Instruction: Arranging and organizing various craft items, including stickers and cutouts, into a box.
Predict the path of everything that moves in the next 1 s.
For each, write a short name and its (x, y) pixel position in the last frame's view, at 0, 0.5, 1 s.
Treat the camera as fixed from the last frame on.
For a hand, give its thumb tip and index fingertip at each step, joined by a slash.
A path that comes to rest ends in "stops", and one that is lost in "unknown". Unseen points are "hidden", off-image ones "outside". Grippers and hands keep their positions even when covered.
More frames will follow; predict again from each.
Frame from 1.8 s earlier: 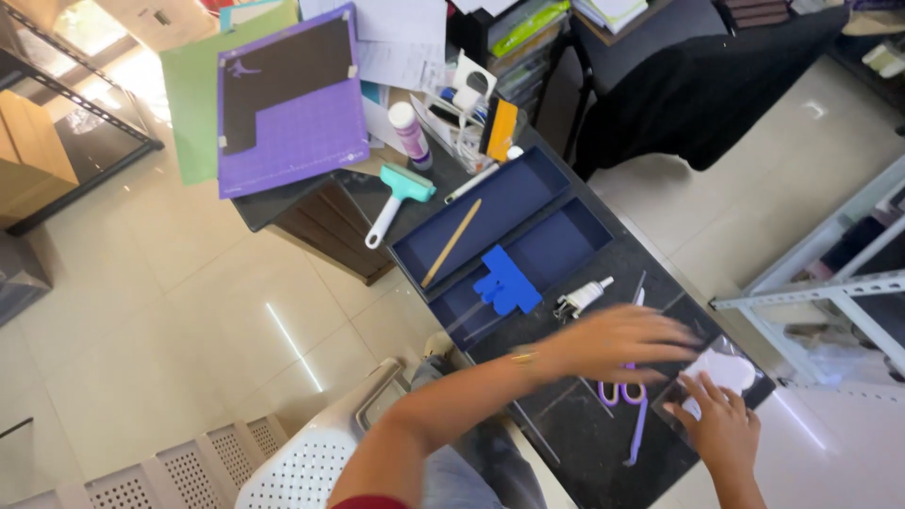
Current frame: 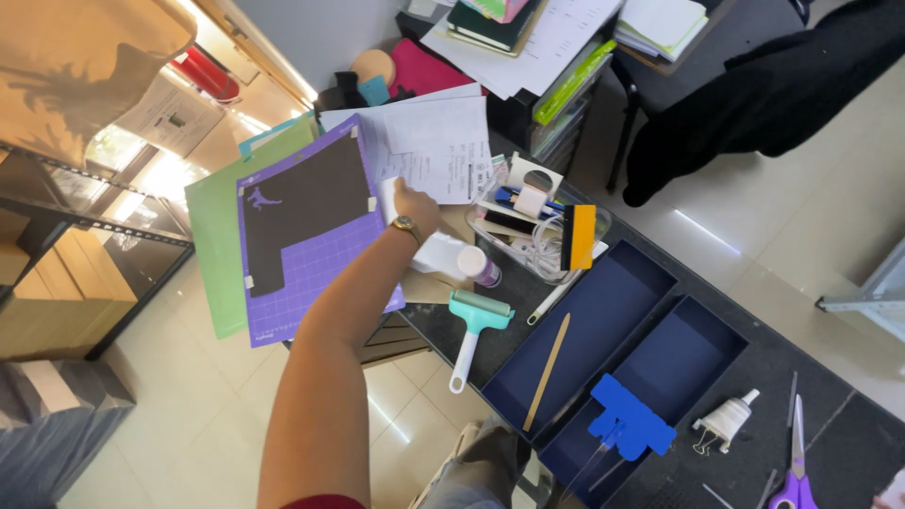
left hand: (427, 215)/(427, 217) (398, 224)/(387, 223) (395, 229)/(399, 231)

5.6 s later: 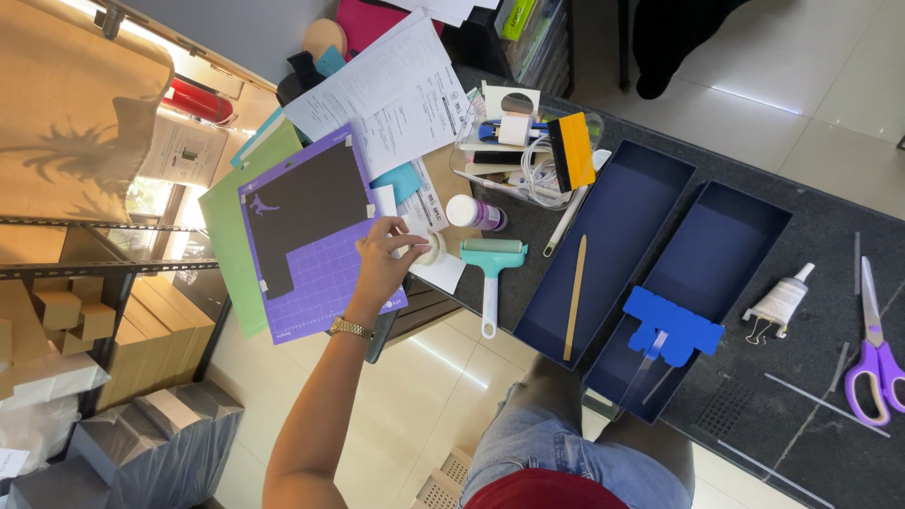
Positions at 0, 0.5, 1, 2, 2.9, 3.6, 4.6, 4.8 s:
left hand: (427, 247)/(425, 242) (428, 245)/(425, 243) (435, 267)/(434, 266) outside outside outside stops

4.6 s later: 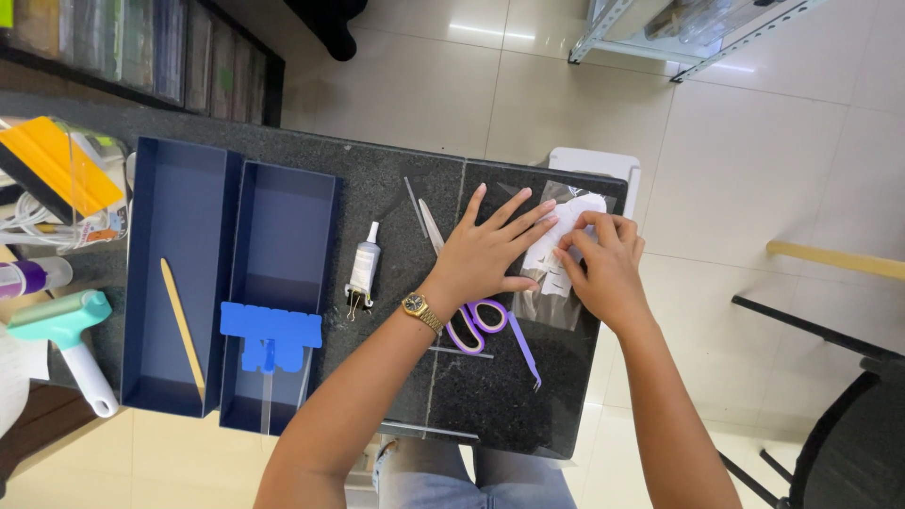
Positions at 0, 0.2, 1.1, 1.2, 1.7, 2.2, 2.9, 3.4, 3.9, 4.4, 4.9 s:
birthday cake topper in clear sleeve: (561, 246) (561, 246) (561, 245) (561, 246) (605, 228) (633, 227) (244, 202) (250, 210) stops
left hand: (538, 290)/(553, 221) (538, 291)/(553, 220) (535, 300)/(558, 207) (536, 302)/(559, 205) (575, 321)/(593, 198) (333, 424)/(336, 381) outside outside outside outside outside
right hand: (560, 254)/(566, 255) (559, 254)/(567, 253) (582, 233)/(588, 215) (567, 235)/(575, 210) (610, 224)/(623, 219) (645, 241)/(651, 240) (246, 279)/(226, 259) (46, 385)/(40, 395) outside outside outside

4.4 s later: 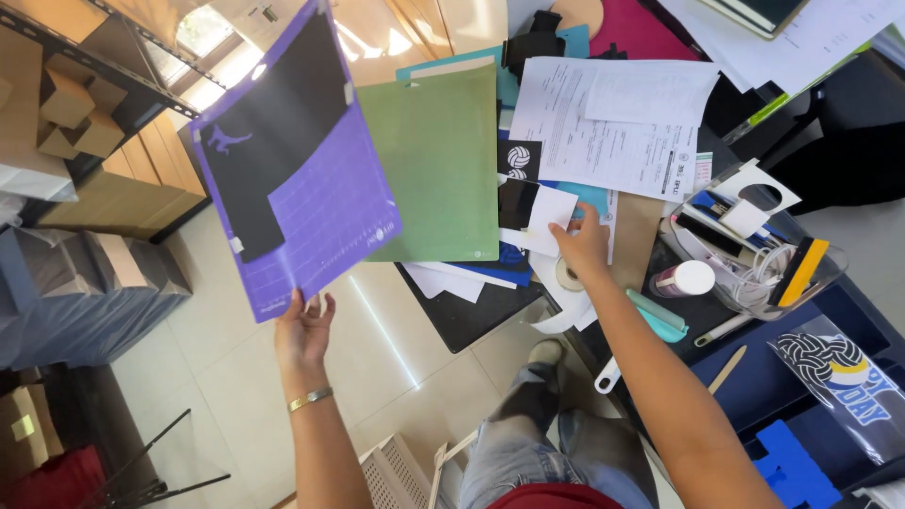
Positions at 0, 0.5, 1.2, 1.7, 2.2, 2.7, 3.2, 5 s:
purple cutting mat with black sheet: (294, 167) (422, 172) (446, 162) (446, 158) (447, 160) (444, 161) (446, 160) (444, 167)
small white card with black patch: (539, 216) (559, 197) (556, 189) (565, 184) stops
empty clear plastic bag: hidden hidden hidden hidden (425, 263) (434, 263) (441, 265) (415, 149)
left hand: (297, 291)/(294, 289) (379, 264)/(375, 263) (403, 246)/(360, 242) (405, 270)/(399, 262) (429, 261)/(395, 251) (436, 258)/(432, 246) (421, 262)/(396, 245) (393, 178)/(382, 166)
right hand: (554, 228)/(579, 208) (589, 201)/(589, 189) (565, 189)/(583, 168) (448, 277)/(439, 240) (453, 266)/(444, 229) (452, 261)/(437, 235) (462, 249)/(444, 248) unknown

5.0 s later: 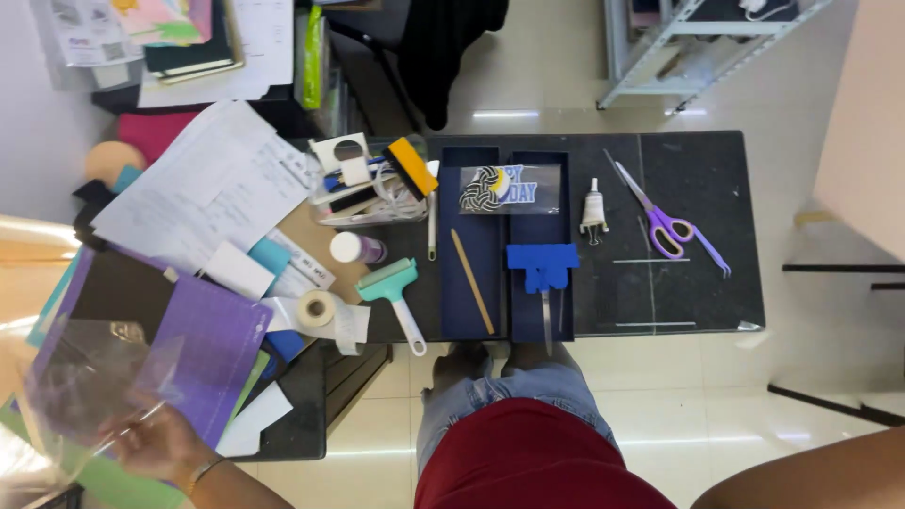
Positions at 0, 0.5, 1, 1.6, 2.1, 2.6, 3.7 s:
empty clear plastic bag: (99, 389) (139, 342) (144, 335) stops
large white cardstock sheet: hidden hidden (699, 235) (473, 405) (425, 416) (384, 426) (628, 264)
black figure cutout on clear stick: (607, 153) (607, 153) (607, 153) (607, 153) (604, 159) (637, 132) (674, 271)
left hand: (110, 427)/(82, 435) (77, 414)/(119, 376) (594, 301)/(574, 260) (510, 495)/(510, 488) unknown

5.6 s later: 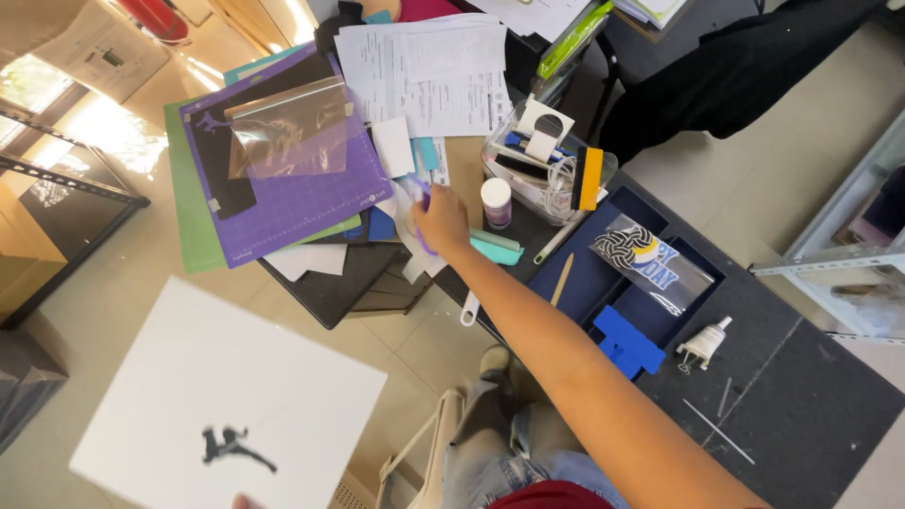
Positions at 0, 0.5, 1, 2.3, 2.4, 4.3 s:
large white cardstock sheet: hidden hidden (279, 334) (305, 354) (323, 346) hidden
black figure cutout on clear stick: hidden hidden (278, 370) (302, 383) (318, 373) hidden
purple-handled scissors: (424, 205) (454, 186) stops
purple weeding tool: (427, 233) (496, 199) (536, 158) hidden hidden hidden
glue tube with binder clip: (703, 344) (703, 344) (703, 344) (529, 128) (535, 138) hidden
short clear plastic stick: (724, 397) (724, 397) hidden hidden hidden (757, 328)
right hand: (420, 207)/(429, 200) (497, 201)/(492, 189) (659, 206)/(660, 199) (521, 140)/(532, 136) (521, 148)/(538, 145) (757, 338)/(757, 331)

